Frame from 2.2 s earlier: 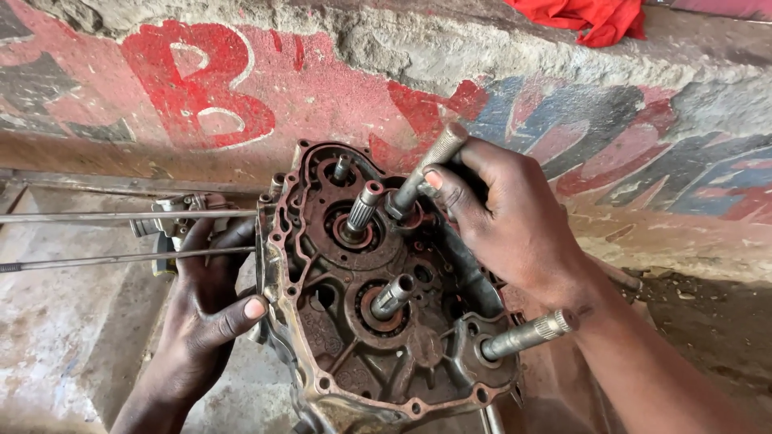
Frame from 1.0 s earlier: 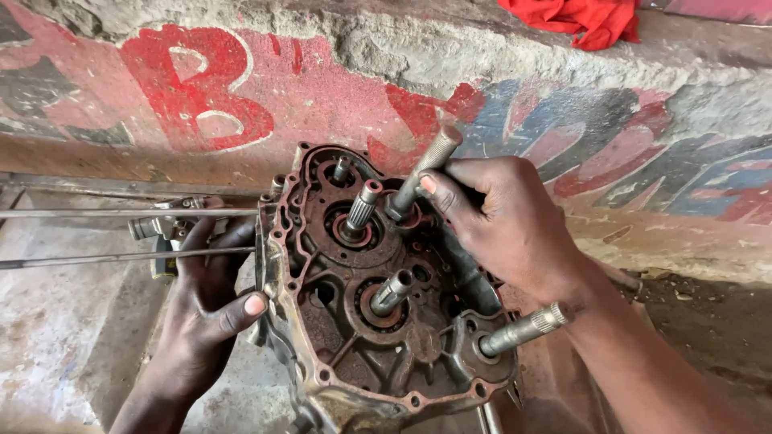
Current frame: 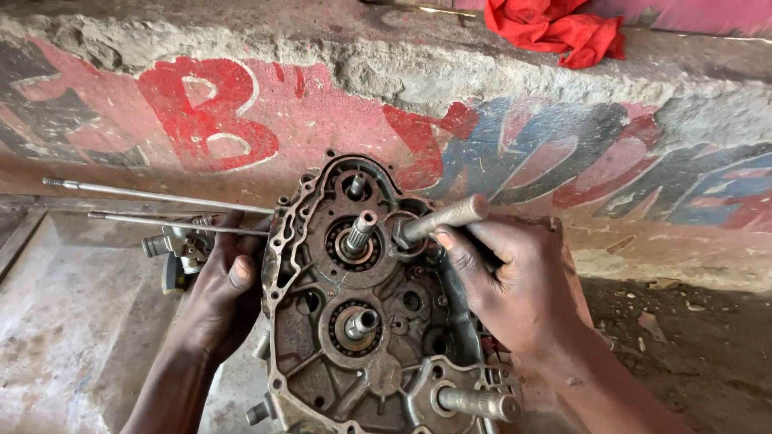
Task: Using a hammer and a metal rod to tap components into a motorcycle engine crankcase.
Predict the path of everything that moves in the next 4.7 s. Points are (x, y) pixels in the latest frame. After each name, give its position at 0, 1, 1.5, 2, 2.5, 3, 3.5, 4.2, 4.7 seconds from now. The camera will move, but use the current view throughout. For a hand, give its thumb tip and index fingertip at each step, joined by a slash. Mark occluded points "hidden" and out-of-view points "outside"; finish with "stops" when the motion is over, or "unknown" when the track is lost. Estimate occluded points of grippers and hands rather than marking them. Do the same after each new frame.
motorcycle engine crankcase: (368, 295) (368, 300) (375, 285) (383, 281) (364, 296) stops
bolt-head hammer with metal rod handle: (444, 222) (443, 227) (455, 218) (458, 224) (445, 227) (442, 227) (412, 254) (417, 250) (386, 281)
left hand: (242, 267)/(257, 193) (269, 254)/(279, 208) (278, 227)/(268, 199) (296, 215)/(296, 192) (279, 226)/(274, 183) (278, 227)/(280, 199) (277, 226)/(277, 192) (275, 226)/(275, 189) (277, 225)/(278, 195)
right hand: (444, 235)/(432, 230) (437, 241)/(416, 239) (453, 233)/(445, 237) (450, 238)/(430, 233) (447, 243)/(453, 271) (452, 238)/(449, 275) (419, 276)/(406, 287) (442, 278)/(413, 243) (389, 315)/(346, 293)

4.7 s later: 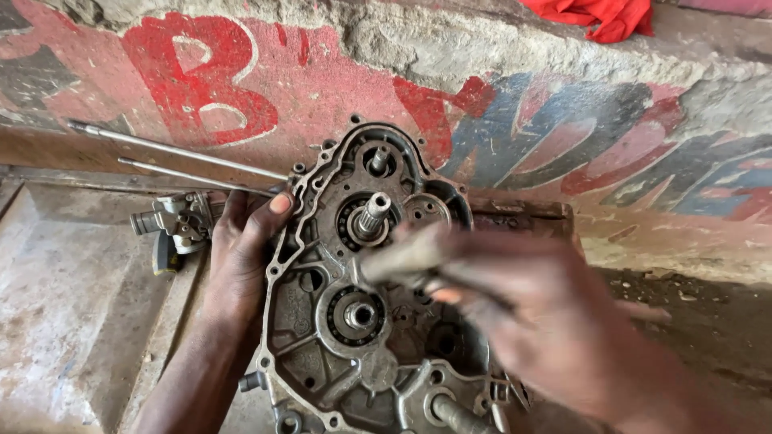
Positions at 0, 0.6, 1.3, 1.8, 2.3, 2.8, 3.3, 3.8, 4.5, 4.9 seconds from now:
bolt-head hammer with metal rod handle: (416, 263) (417, 243) (410, 258) (422, 248) (499, 144) (472, 136) (461, 154) (473, 151) (487, 136) (465, 163)
right hand: (418, 301)/(372, 275) (428, 280)/(384, 248) (421, 288)/(384, 258) (433, 273)/(387, 260) (516, 180)/(489, 176) (492, 186)/(478, 132) (471, 202)/(441, 160) (490, 186)/(468, 146) (500, 188)/(484, 142) (483, 194)/(457, 169)

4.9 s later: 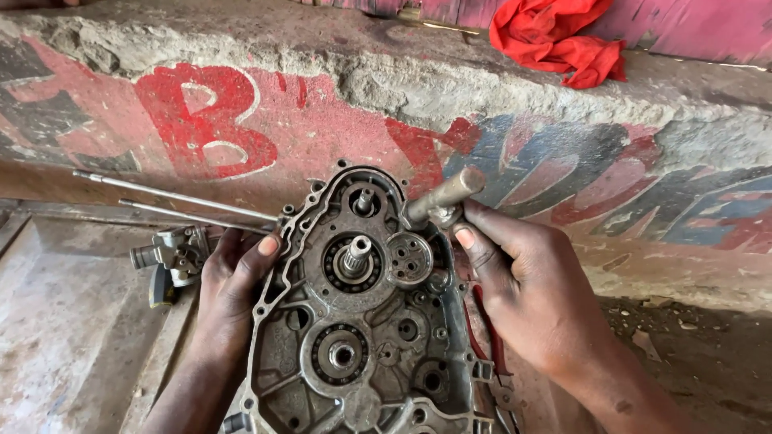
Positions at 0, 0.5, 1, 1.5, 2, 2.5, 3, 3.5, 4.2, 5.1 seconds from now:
bolt-head hammer with metal rod handle: (444, 205) (442, 208) (444, 201) (452, 186) (465, 174) (438, 205) (446, 182) (436, 165) (402, 205) (401, 283)
left hand: (273, 242)/(276, 206) (243, 219)/(126, 196) (274, 207)/(280, 189) (266, 201)/(255, 218) (272, 205)/(254, 217) (265, 228)/(259, 215) (314, 243)/(313, 186) (296, 238)/(313, 185) stops
right hand: (460, 234)/(438, 209) (455, 239)/(443, 209) (461, 235)/(443, 229) (474, 230)/(458, 186) (481, 220)/(470, 167) (455, 237)/(456, 252) (470, 253)/(442, 241) (454, 233)/(443, 171) (434, 252)/(417, 208) (436, 317)/(418, 267)

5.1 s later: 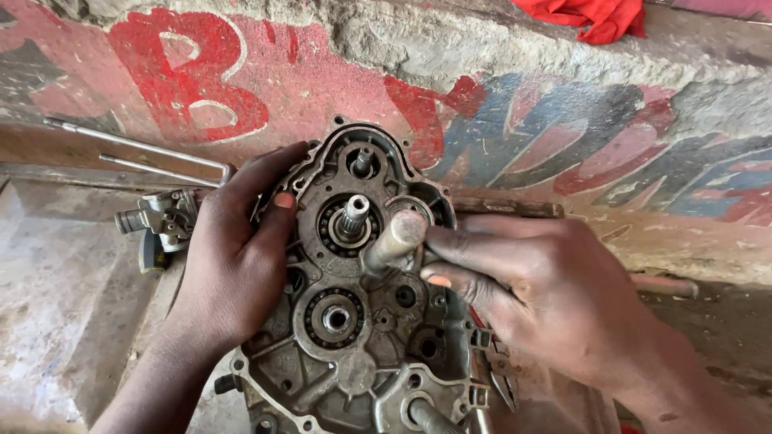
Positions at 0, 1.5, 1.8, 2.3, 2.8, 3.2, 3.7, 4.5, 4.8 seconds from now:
bolt-head hammer with metal rod handle: (398, 247) hidden (650, 232) hidden hidden hidden (680, 241) (482, 276) (488, 366)

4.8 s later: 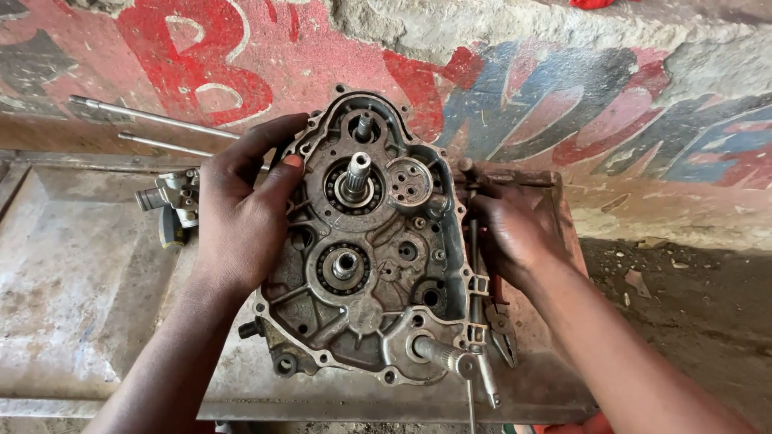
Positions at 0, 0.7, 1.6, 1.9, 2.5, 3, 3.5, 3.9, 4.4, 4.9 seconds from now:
motorcycle engine crankcase: (362, 236) (362, 235) (362, 237) (363, 236) (358, 243) (354, 254) (366, 238) (370, 237) (359, 238) (346, 250)
left hand: (294, 167)/(308, 123) (297, 169)/(309, 124) (226, 148)/(213, 167) (209, 124)/(251, 143) (208, 135)/(234, 158) (176, 165)/(192, 190) (190, 155)/(184, 182) (198, 143)/(208, 168) (197, 123)/(227, 161) (176, 140)/(221, 163)
right hand: (467, 195)/(465, 179) (470, 196)/(450, 163) (434, 212)/(419, 175) (434, 212)/(418, 177) (436, 222)/(431, 174) (434, 237)/(426, 193) (460, 224)/(448, 191) (454, 252)/(447, 189) (445, 235)/(445, 210) (429, 239)/(428, 210)

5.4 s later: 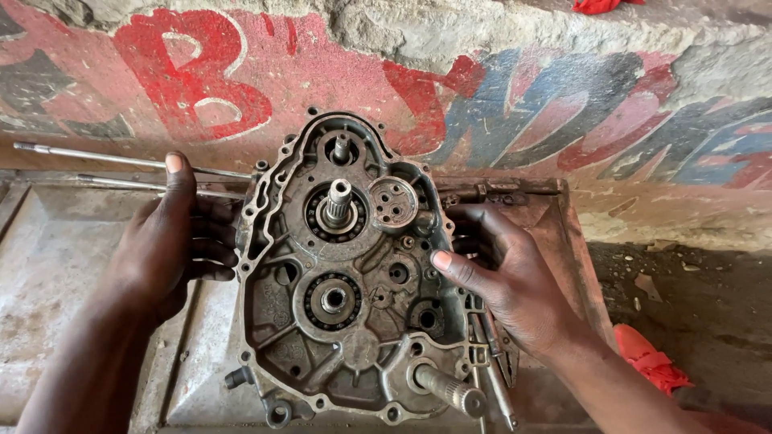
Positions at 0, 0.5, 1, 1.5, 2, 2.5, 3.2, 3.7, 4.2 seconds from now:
left hand: (179, 153)/(239, 207) (281, 202)/(304, 230) (315, 232)/(307, 214) (341, 297)/(294, 178) (346, 296)/(285, 180) (345, 294)/(288, 183) (346, 289)/(259, 182) (346, 288)/(292, 174) (352, 279)/(298, 161)
right hand: (434, 258)/(431, 224) (437, 254)/(433, 216) (444, 246)/(432, 217) (439, 247)/(428, 218) (436, 247)/(426, 218) (435, 247)/(425, 216) (438, 234)/(431, 219) (448, 236)/(438, 214) (446, 235)/(447, 203)

